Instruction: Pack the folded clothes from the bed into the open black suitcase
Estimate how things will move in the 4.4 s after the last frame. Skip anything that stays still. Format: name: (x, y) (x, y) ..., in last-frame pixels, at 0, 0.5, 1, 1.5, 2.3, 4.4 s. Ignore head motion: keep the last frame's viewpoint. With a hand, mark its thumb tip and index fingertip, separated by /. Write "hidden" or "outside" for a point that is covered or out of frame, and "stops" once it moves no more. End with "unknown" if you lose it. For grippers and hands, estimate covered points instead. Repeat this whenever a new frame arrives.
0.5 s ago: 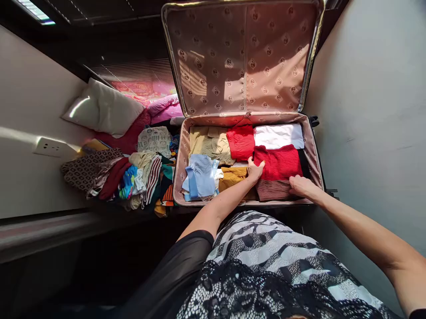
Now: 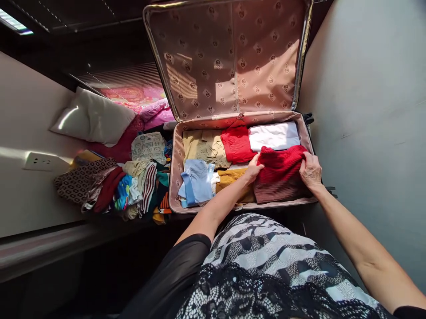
teal, orange and white patterned garment: (162, 197) (162, 197) (162, 197) (163, 193) (134, 203) (232, 184)
left hand: (267, 163)/(264, 153) (276, 198)/(280, 180) (273, 199)/(276, 189) (162, 200)/(159, 196) (123, 208)/(128, 201) (204, 188)/(201, 175)
right hand: (299, 164)/(301, 151) (279, 170)/(282, 158) (264, 169)/(264, 156) (255, 162)/(261, 147) (198, 180)/(203, 165) (251, 176)/(255, 168)

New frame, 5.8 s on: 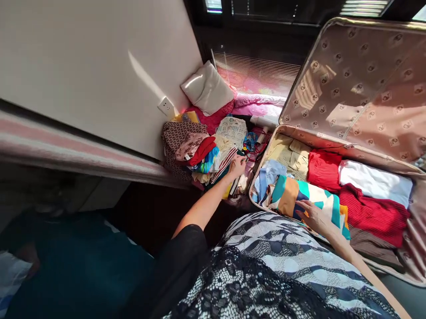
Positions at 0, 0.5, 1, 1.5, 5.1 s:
small blue patterned cloth: (250, 141) (261, 131) (276, 118) (322, 177) (329, 160)
pale pink printed garment: (190, 145) (190, 145) (190, 145) (190, 145) (292, 154)
right hand: (298, 209)/(292, 204) (301, 224)/(299, 221) (297, 195)/(309, 179) (332, 181)/(326, 174) (291, 156)/(295, 150)

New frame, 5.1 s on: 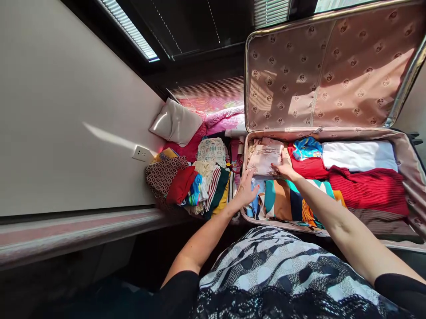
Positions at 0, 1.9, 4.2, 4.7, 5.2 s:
plain red folded garment: (181, 184) (151, 171) (301, 157) stops
white jersey with blue lettering: hidden (169, 204) (178, 188) (176, 190) (173, 192)
left hand: (258, 187)/(256, 169) (144, 174)/(144, 170) (187, 191)/(183, 187) unknown
right hand: (267, 159)/(271, 150) (233, 183)/(238, 170) (282, 162)/(285, 150) (254, 174)/(257, 161) (251, 176)/(252, 165)

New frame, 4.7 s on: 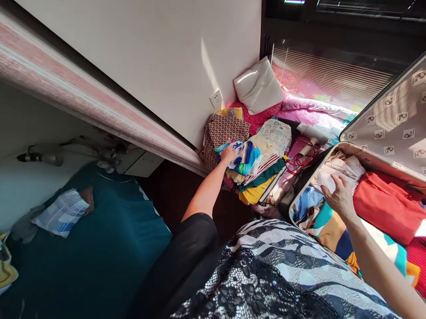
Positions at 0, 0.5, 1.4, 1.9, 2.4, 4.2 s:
white jersey with blue lettering: (231, 150) (229, 150) (356, 188) (323, 225) (320, 216) (321, 229)
turquoise floral garment: (250, 159) (250, 159) (250, 159) (250, 159) (250, 159) (367, 199)
right hand: (321, 185)/(328, 174) (317, 184)/(322, 175) (361, 210)/(353, 207) (339, 251)/(330, 233) (323, 243)/(316, 228) (403, 220)/(347, 193)

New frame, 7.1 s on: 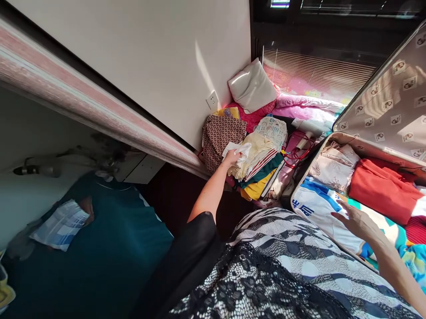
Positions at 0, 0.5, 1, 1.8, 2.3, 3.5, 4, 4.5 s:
white shirt with orange print: hidden (235, 142) (318, 174) (371, 217) (362, 218) (362, 209) stops
hair dryer with pink cord: (306, 133) (306, 133) (306, 133) (306, 133) (306, 133) (308, 130) (304, 129) (309, 98)
right hand: (331, 210)/(331, 204) (316, 198)/(316, 188) (332, 185)/(328, 176) (386, 227)/(411, 223) (341, 225)/(346, 214) (374, 260)/(355, 252) (364, 261)/(354, 257) (361, 255)/(351, 251)

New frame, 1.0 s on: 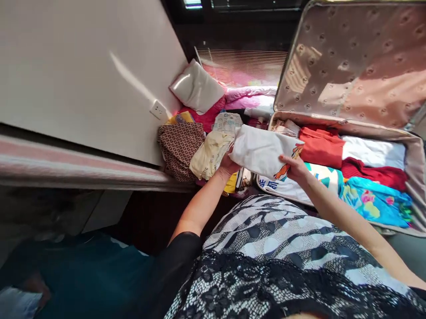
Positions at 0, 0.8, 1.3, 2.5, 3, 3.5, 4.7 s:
white shirt with orange print: (265, 152) (319, 172) (315, 175) (311, 168) stops
hair dryer with pink cord: (258, 115) (258, 115) (258, 115) (259, 116) (257, 116) (249, 88) (356, 169)
right hand: (279, 157)/(277, 151) (331, 176)/(345, 166) (305, 187)/(306, 176) (329, 204)/(318, 204) (324, 208)/(319, 208) (321, 204)/(316, 204) (354, 183)/(357, 175)

